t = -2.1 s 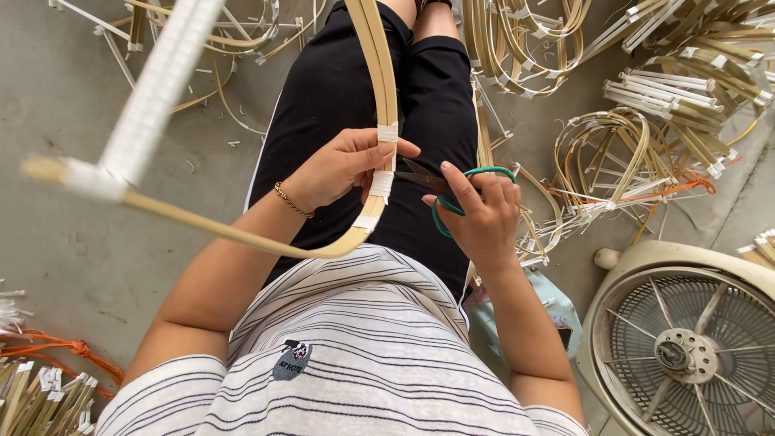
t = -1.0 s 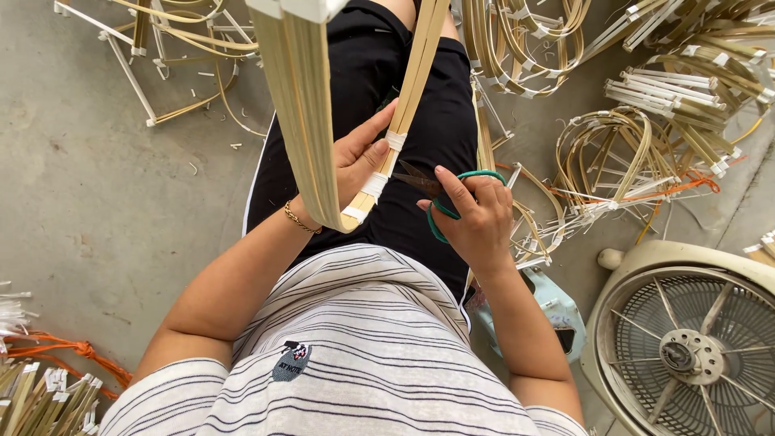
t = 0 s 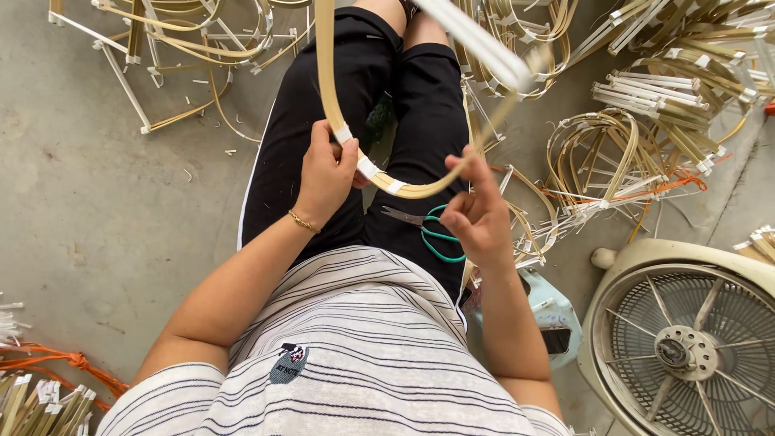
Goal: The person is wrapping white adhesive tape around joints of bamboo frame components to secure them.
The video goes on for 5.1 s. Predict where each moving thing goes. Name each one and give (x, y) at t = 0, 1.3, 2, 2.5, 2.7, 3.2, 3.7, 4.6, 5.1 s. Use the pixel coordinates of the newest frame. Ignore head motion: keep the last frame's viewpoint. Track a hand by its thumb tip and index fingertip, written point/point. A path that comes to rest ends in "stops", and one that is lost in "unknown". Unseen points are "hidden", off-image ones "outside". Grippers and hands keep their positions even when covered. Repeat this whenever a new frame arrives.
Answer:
D-shaped bamboo frame with white crossbar: (418, 91) (181, 21) stops
D-shaped bamboo frame with white crossbar: hidden (476, 161) (530, 128) (387, 200) (427, 156) (396, 150) (433, 139) (467, 162) (446, 171)
left hand: (355, 139)/(346, 131) (225, 75)/(175, 37) (334, 135)/(312, 92) (345, 171)/(342, 178) (353, 151)/(359, 152) (351, 116)/(347, 130) (359, 145)/(362, 134) (385, 151)/(382, 166) (381, 150)/(379, 152)
right hand: (439, 212)/(454, 159) (491, 161)/(497, 143) (546, 184)/(545, 184) (457, 253)/(473, 228) (516, 202)/(533, 160) (403, 252)/(411, 212) (446, 230)/(462, 187) (399, 173)/(405, 200) (408, 165)/(408, 183)

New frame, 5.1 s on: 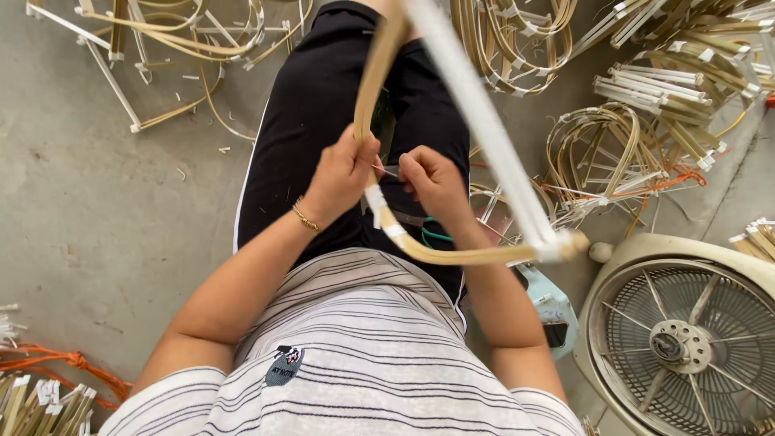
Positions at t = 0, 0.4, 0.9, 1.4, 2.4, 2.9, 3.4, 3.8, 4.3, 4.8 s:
green-handled scissors: (426, 228) (426, 228) (426, 228) (426, 228) (426, 228) (426, 228) (426, 228) (440, 227) (430, 240) (408, 236)
D-shaped bamboo frame with white crossbar: (442, 163) (492, 198) (500, 173) (308, 236) (488, 204) (440, 139) (460, 160) (272, 159) (208, 167) (238, 171)
left hand: (377, 143)/(374, 144) (393, 141)/(383, 137) (379, 136)/(377, 143) (387, 140)/(383, 129) (391, 135)/(381, 146) (360, 111)/(369, 122) (348, 134)/(342, 107) (313, 79)/(325, 78) (334, 109)/(352, 117) (347, 121)/(361, 130)
right hand: (404, 158)/(405, 176) (366, 226)/(392, 217) (399, 191)/(403, 209) (407, 157)/(395, 168) (386, 194)/(399, 210) (426, 173)/(421, 155) (459, 170)/(451, 162) (445, 247)/(444, 215) (403, 264)/(420, 213) (393, 246)/(405, 210)

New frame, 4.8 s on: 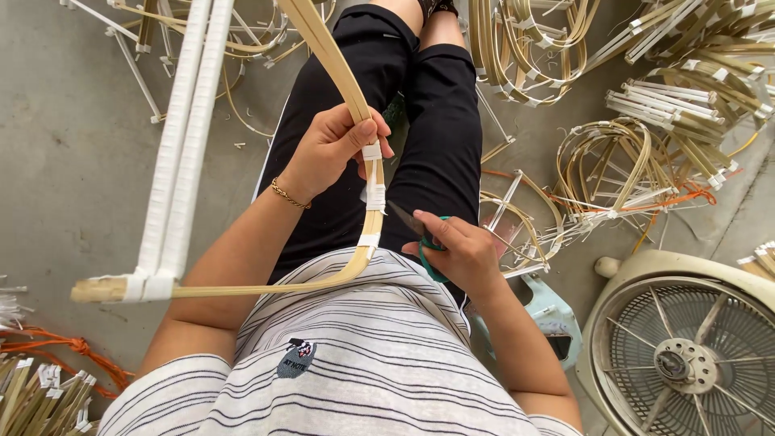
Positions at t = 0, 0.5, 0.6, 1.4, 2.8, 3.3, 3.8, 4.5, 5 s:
green-handled scissors: (426, 236) (444, 226) (445, 232) (436, 237) stops
D-shaped bamboo frame with white crossbar: (260, 163) (360, 142) (417, 117) (398, 160) (444, 183) (432, 168) (441, 183) (441, 181) (449, 188)
left hand: (370, 121)/(382, 132) (364, 118)/(374, 125) (372, 115)/(376, 126) (389, 77)/(410, 61) (391, 144)/(402, 126) (388, 143)/(399, 139) (391, 144)/(402, 145) (395, 152)/(404, 152) (396, 153)/(404, 152)
right hand: (404, 248)/(420, 213) (445, 243)/(439, 208) (444, 254)/(434, 220) (508, 129)/(509, 93) (408, 134)/(409, 122) (417, 132)/(413, 123) (403, 141)/(404, 131) (410, 144)/(401, 138) (402, 148)/(402, 138)

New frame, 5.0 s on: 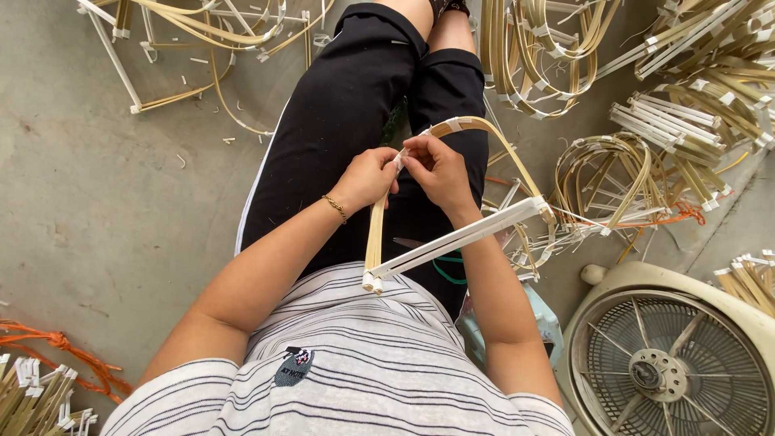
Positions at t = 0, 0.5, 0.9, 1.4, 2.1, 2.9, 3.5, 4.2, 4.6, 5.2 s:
D-shaped bamboo frame with white crossbar: (451, 200) (452, 198) (453, 202) (454, 204) (450, 192) (166, 232) (325, 152) (400, 186) stops
left hand: (399, 162)/(406, 161) (396, 163)/(405, 166) (396, 163)/(404, 164) (399, 162)/(406, 167) (394, 161)/(406, 165) (276, 82)/(301, 76) (367, 159)/(384, 151) (376, 161)/(388, 166) stops
right hand: (404, 158)/(405, 148) (402, 165)/(403, 153) (405, 160)/(404, 149) (405, 162)/(406, 155) (400, 165)/(399, 158) (440, 161)/(423, 143) (396, 170)/(394, 156) (386, 164)/(388, 158) (383, 154)/(390, 142) (387, 146)/(394, 135)

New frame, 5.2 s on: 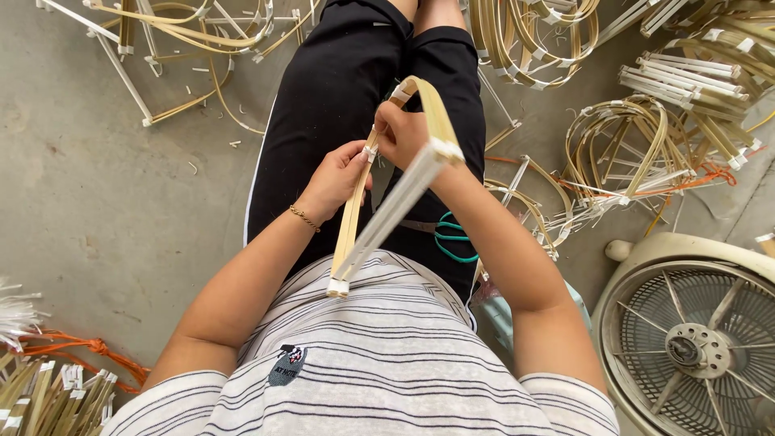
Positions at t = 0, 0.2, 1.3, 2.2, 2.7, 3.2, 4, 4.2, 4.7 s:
D-shaped bamboo frame with white crossbar: (397, 176) (338, 157) (413, 187) (385, 181) (391, 170) (432, 150) (451, 146) (456, 147) (466, 154)
left hand: (367, 153)/(381, 153) (365, 149)/(378, 152) (372, 149)/(380, 158) (369, 149)/(373, 163) (373, 172)/(368, 183) (381, 151)/(396, 150) stops
right hand: (377, 137)/(384, 125) (383, 146)/(376, 133) (381, 148)/(388, 152) (376, 152)/(385, 157) (416, 109)/(414, 106) (392, 131)/(404, 122) (386, 147)/(391, 144) (395, 149)/(392, 142) (390, 153)/(387, 148)

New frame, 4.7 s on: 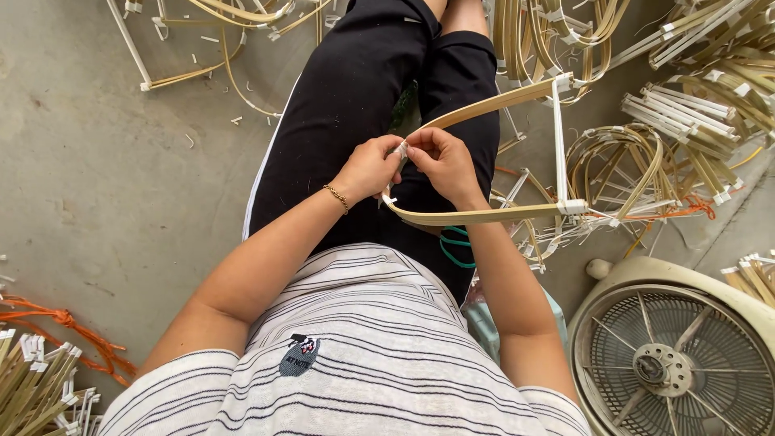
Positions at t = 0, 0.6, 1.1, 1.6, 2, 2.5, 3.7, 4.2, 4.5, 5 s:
D-shaped bamboo frame with white crossbar: (484, 160) (485, 160) (485, 160) (483, 150) (480, 150) (482, 153) (476, 147) (447, 125) (445, 128) (454, 121)
left hand: (401, 153)/(411, 151) (402, 155)/(411, 158) (404, 154)/(410, 156) (398, 155)/(410, 155) (398, 153)/(408, 155) (402, 153)/(409, 154) (404, 152)/(411, 154) (397, 134)/(406, 148) (403, 139)/(405, 153) (402, 139)/(404, 151)
right hand: (408, 150)/(406, 144) (407, 154)/(405, 145) (409, 153)/(409, 144) (403, 157)/(406, 150) (402, 156)/(400, 148) (407, 151)/(406, 143) (407, 151)/(420, 145) (410, 150)/(410, 138) (413, 148)/(413, 140) (414, 145)/(421, 136)

